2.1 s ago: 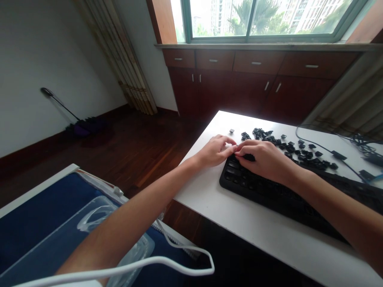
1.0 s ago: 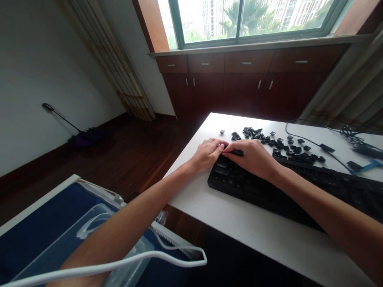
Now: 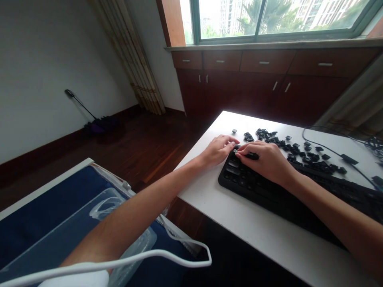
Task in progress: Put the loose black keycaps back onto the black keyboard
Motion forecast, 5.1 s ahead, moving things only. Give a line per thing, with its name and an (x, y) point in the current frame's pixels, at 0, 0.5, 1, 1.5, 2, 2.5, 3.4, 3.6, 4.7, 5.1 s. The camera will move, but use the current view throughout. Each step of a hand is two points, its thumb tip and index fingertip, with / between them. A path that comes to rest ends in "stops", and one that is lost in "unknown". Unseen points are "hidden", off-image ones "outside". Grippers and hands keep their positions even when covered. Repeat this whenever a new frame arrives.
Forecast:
black keycap: (236, 149) (235, 149) (237, 154) (259, 156) (236, 151) (236, 151) (269, 149) (288, 149) (344, 180) (349, 182)
left hand: (235, 143)/(239, 144) (234, 144)/(239, 146) (240, 147)/(239, 145) (239, 145)/(245, 145) (237, 144)/(242, 145) (236, 142)/(241, 146) (240, 145)/(244, 140) (240, 146)/(244, 140) (256, 137)/(252, 138) (257, 137)/(250, 138)
right hand: (240, 155)/(240, 158) (239, 156)/(235, 158) (242, 161)/(234, 160) (265, 161)/(257, 159) (239, 153)/(236, 154) (240, 154)/(237, 156) (275, 155)/(269, 152) (296, 155)/(289, 152) (351, 185)/(351, 177) (351, 186)/(348, 174)

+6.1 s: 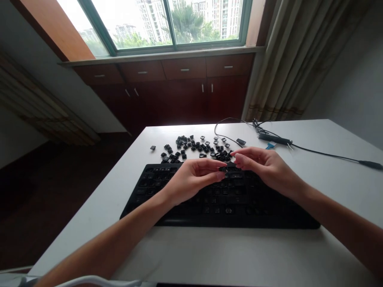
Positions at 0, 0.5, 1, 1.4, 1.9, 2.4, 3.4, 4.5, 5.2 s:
black keycap: (233, 158) (230, 176) (228, 178) (231, 178) (241, 164) (240, 167) (248, 211) (249, 211) (253, 196)
black keycap: (224, 170) (222, 176) (222, 178) (222, 179) (222, 171) (228, 192) (239, 221) (236, 220) (234, 214)
left hand: (225, 177)/(229, 167) (225, 184)/(228, 173) (224, 186)/(227, 175) (224, 186)/(227, 176) (220, 175)/(226, 168) (228, 197)/(233, 187) (235, 222)/(245, 215) (234, 219)/(242, 213) (231, 216)/(241, 210)
right hand: (238, 163)/(232, 156) (236, 183)/(231, 171) (232, 189)/(226, 175) (234, 184)/(229, 175) (242, 161)/(234, 165) (243, 178)/(240, 168) (262, 220)/(249, 216) (264, 224)/(254, 220) (261, 197)/(254, 197)

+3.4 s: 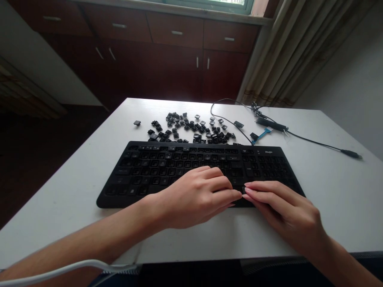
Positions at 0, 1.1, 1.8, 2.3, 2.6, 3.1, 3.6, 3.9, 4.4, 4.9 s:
black keycap: (244, 191) (244, 192) (251, 178) (244, 187) (244, 192) (245, 191) (245, 192) (246, 194) hidden hidden
black keycap: (236, 201) (233, 200) (232, 195) (226, 173) (229, 183) (230, 184) (229, 184) (239, 213) (238, 215) (239, 218)
left hand: (232, 203)/(243, 196) (231, 200)/(239, 194) (229, 197)/(238, 191) (225, 177)/(232, 170) (228, 186)/(235, 180) (230, 187)/(235, 181) (229, 187)/(236, 181) (235, 213)/(244, 207) (234, 215)/(242, 209) (236, 218)/(247, 213)
right hand: (256, 200)/(246, 196) (258, 203)/(250, 200) (260, 178)/(253, 179) (253, 193)/(245, 186) (259, 203)/(247, 196) (260, 199)/(250, 194) (260, 200)/(248, 193) (260, 199)/(249, 195) (257, 167)/(252, 155) (227, 157)/(224, 148)

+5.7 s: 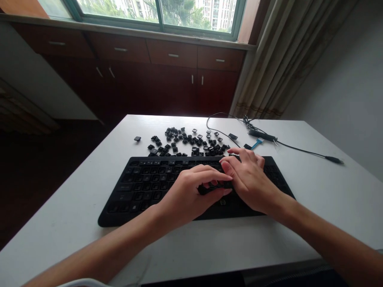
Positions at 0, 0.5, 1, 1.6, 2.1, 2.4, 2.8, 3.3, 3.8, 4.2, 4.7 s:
black keycap: (228, 185) (225, 176) (231, 171) (241, 158) (249, 191) (250, 193) (247, 194) (248, 192) stops
left hand: (228, 191)/(231, 181) (225, 184)/(227, 173) (227, 189)/(235, 169) (236, 224)/(245, 202) (237, 223)/(245, 203) (237, 223)/(244, 204) (234, 220)/(243, 204) (234, 219)/(243, 204) (234, 219)/(244, 204) (234, 220)/(244, 203) (241, 229)/(247, 207)
right hand: (227, 164)/(222, 165) (232, 178)/(226, 170) (237, 177)/(229, 170) (246, 162)/(241, 157) (257, 197)/(252, 191) (260, 200)/(251, 190) (256, 197)/(251, 192) (260, 198)/(250, 191) (259, 199)/(251, 193) (263, 201)/(250, 194) (261, 197)/(253, 190)

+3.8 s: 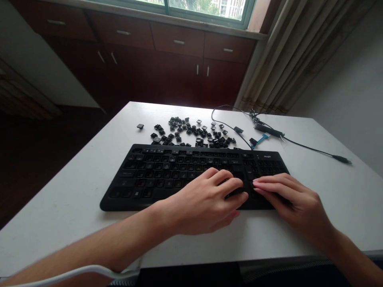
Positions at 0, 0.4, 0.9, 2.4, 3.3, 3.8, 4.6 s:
left hand: (238, 211)/(248, 197) (238, 212)/(248, 196) (244, 221)/(251, 200) (242, 213)/(243, 205) (178, 131)/(181, 131) (189, 131)/(195, 124) (178, 128)/(180, 127)
right hand: (264, 193)/(256, 187) (267, 196)/(255, 187) (266, 191)/(258, 183) (232, 148)/(230, 142) (215, 132)/(211, 130) (209, 128)/(205, 125) (205, 130)/(202, 125)

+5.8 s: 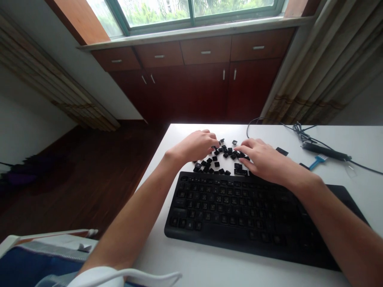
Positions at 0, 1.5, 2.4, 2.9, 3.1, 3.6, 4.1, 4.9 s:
black keycap: hidden hidden (268, 140) (260, 145) (247, 137) (241, 142) hidden hidden
black keycap: hidden hidden hidden hidden hidden hidden (224, 150) (225, 160)
left hand: (215, 149)/(220, 149) (228, 159)/(233, 163) (224, 151)/(232, 150) (221, 153)/(228, 154) (219, 154)/(224, 154) (215, 154)/(221, 155) (221, 154)/(224, 150) (222, 163)/(228, 159)
right hand: (240, 158)/(233, 149) (238, 166)/(235, 164) (270, 141)/(269, 139) (263, 143)/(260, 141) (247, 139)/(246, 137) (240, 143)/(242, 143) (240, 142)/(237, 140) (231, 169)/(225, 162)

